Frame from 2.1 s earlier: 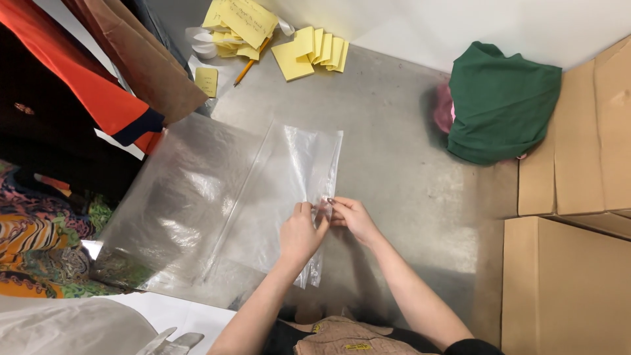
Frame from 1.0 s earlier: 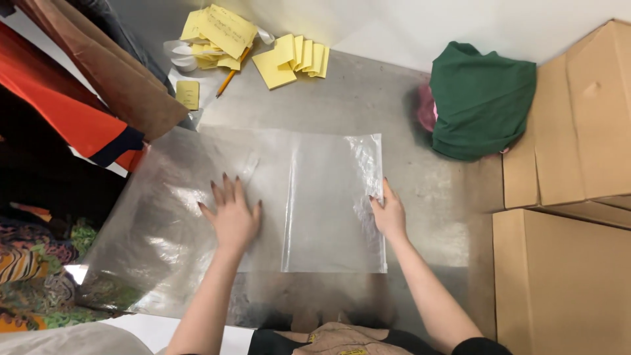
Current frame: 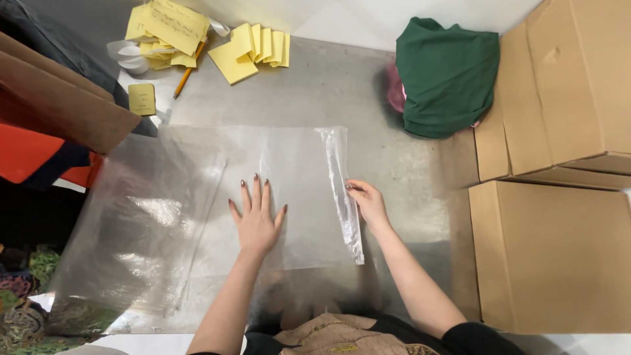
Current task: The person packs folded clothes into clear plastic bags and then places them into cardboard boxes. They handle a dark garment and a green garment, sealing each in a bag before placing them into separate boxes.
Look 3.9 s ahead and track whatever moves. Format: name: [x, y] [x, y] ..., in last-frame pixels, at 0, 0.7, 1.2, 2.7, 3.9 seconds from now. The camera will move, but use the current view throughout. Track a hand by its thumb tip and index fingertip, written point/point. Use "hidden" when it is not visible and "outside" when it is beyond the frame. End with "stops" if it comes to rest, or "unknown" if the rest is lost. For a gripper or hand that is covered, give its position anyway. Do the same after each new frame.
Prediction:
left hand: [285, 207]/[267, 183] [283, 198]/[265, 174] [334, 241]/[341, 266] [332, 253]/[332, 269] [334, 258]/[324, 297]
right hand: [349, 188]/[351, 181] [350, 225]/[349, 213] [335, 215]/[334, 217] [341, 155]/[353, 168] [341, 183]/[334, 191]

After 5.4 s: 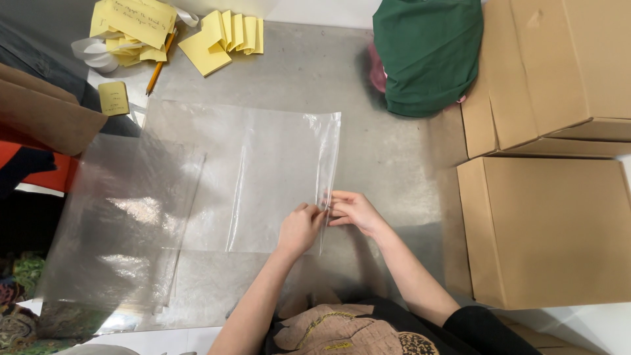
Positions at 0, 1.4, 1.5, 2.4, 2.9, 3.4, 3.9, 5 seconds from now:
clear plastic zip bag: [242, 179] [238, 172] [231, 171] [226, 154] [217, 154] [216, 148] [218, 143] [214, 141]
folded green garment: [427, 55] [427, 55] [427, 55] [427, 55] [427, 55] [421, 44] [419, 37] [372, 173]
left hand: [324, 216]/[318, 220] [313, 214]/[310, 222] [315, 216]/[310, 230] [291, 178]/[291, 182] [289, 175]/[287, 190] stops
right hand: [329, 207]/[324, 193] [282, 189]/[253, 160] [272, 190]/[237, 152] [284, 169]/[275, 154] [423, 88]/[419, 104] [429, 46]/[425, 70] [430, 30]/[435, 34] [392, 171]/[408, 164]

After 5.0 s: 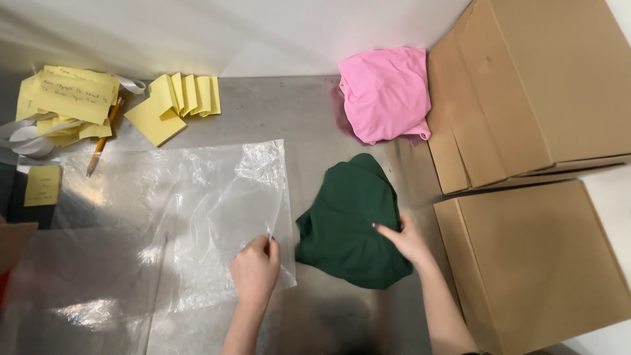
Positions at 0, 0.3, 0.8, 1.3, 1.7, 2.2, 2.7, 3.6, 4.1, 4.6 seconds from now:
clear plastic zip bag: [177, 225] [181, 229] [176, 233] [178, 232] [179, 231] [180, 233] [188, 242] [204, 222] [208, 222] [212, 221]
folded green garment: [355, 225] [353, 226] [353, 245] [354, 258] [353, 265] [353, 255] [322, 262] [253, 206] [233, 208] [227, 212]
left hand: [266, 244]/[265, 263] [273, 245]/[272, 258] [271, 250]/[271, 262] [274, 251]/[273, 262] [275, 252]/[274, 262] [275, 253]/[275, 262] [282, 258]/[279, 271] [295, 280]/[282, 285] [294, 291]/[293, 291] [299, 288]/[292, 289]
right hand: [375, 226]/[390, 211] [352, 221]/[371, 164] [362, 222]/[361, 212] [354, 240]/[378, 189] [338, 259]/[335, 225] [345, 237]/[338, 218] [293, 239]/[283, 221] [248, 204]/[269, 167] [258, 239]/[235, 238] [245, 257]/[240, 195]

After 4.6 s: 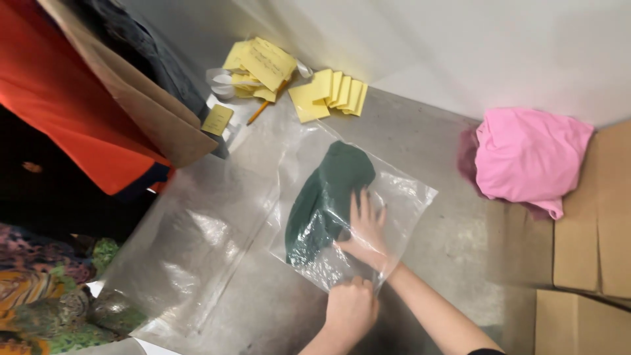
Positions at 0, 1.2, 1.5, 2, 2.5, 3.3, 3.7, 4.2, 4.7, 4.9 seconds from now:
clear plastic zip bag: [320, 202] [306, 200] [307, 201] [309, 203] [306, 199] [320, 195] [321, 201] [340, 222] [378, 250] [370, 249]
folded green garment: [327, 200] [258, 163] [258, 163] [258, 163] [258, 163] [258, 163] [261, 166] [282, 178] [335, 208] [334, 205]
left hand: [372, 298]/[365, 295] [357, 302]/[350, 301] [385, 266]/[362, 267] [427, 187]/[430, 180] [423, 189]/[421, 189] [416, 149]/[411, 154] [383, 246]/[381, 209] [388, 303]/[391, 278] [385, 352]/[402, 342] [343, 341]/[355, 332]
right hand: [331, 246]/[353, 191] [416, 235]/[410, 236] [420, 205]/[417, 210] [418, 201]/[418, 200] [419, 200]/[416, 201] [383, 302]/[387, 312] [395, 266]/[390, 271] [424, 261]/[419, 257] [494, 316]/[504, 286] [451, 283]/[470, 242]

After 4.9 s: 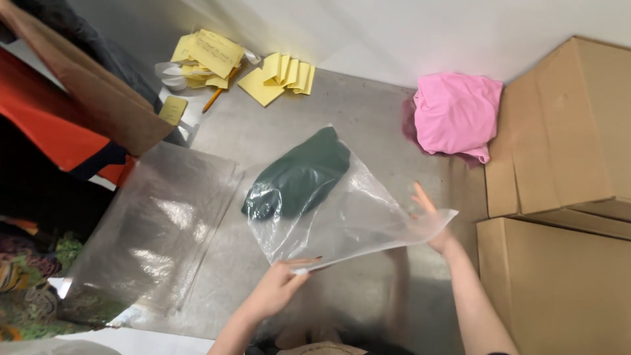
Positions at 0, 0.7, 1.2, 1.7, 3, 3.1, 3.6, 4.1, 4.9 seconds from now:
clear plastic zip bag: [330, 202] [304, 224] [304, 220] [303, 217] [299, 234] [296, 236] [301, 235] [307, 224] [310, 217]
folded green garment: [298, 176] [304, 205] [301, 204] [300, 204] [305, 220] [302, 221] [307, 217] [312, 212] [314, 208]
left hand: [311, 271]/[323, 266] [242, 228]/[256, 250] [236, 252]/[252, 242] [226, 251]/[240, 261] [242, 240]/[215, 229] [256, 238]/[228, 217] [297, 225]/[288, 201] [301, 219]/[296, 196] [300, 214]/[297, 191]
right hand: [405, 224]/[416, 187] [385, 205]/[382, 212] [378, 195]/[375, 200] [379, 238]/[362, 219] [362, 224]/[384, 202] [339, 225]/[353, 199] [301, 222]/[310, 196] [307, 217]/[316, 192] [305, 213]/[315, 188]

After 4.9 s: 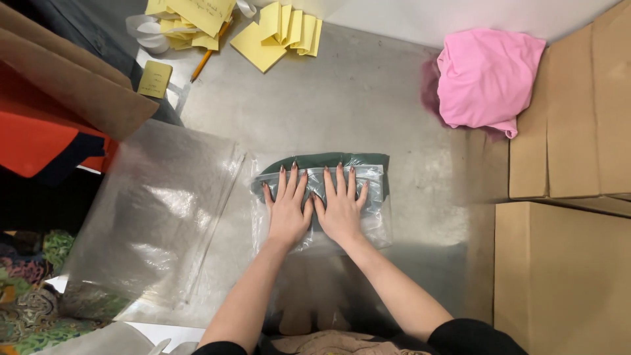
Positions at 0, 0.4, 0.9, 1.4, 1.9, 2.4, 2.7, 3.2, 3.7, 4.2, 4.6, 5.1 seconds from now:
clear plastic zip bag: [320, 202] [321, 206] [317, 206] [317, 209] [318, 215] [317, 218] [320, 215] [344, 245] [339, 244] [303, 208] [173, 204] [175, 186]
folded green garment: [321, 184] [320, 192] [320, 189] [321, 192] [321, 195] [321, 198] [321, 198] [342, 266] [339, 259] [312, 225] [193, 199] [186, 181]
left hand: [310, 199]/[306, 174] [312, 204]/[300, 175] [306, 207]/[292, 178] [309, 208]/[294, 180] [289, 228]/[277, 198] [252, 289]/[256, 247] [250, 263]/[265, 240] [261, 205]/[270, 224] [270, 227]/[266, 224] [228, 232]/[229, 235] [136, 262]/[120, 261] [201, 240]/[160, 228]
right hand: [315, 197]/[326, 170] [321, 200]/[332, 172] [326, 196]/[343, 168] [328, 198]/[343, 170] [348, 209]/[357, 181] [390, 277]/[378, 234] [392, 251]/[382, 235] [452, 208]/[447, 199] [401, 232]/[410, 224] [369, 173]/[370, 166] [198, 117]/[195, 82] [216, 176]/[221, 139]

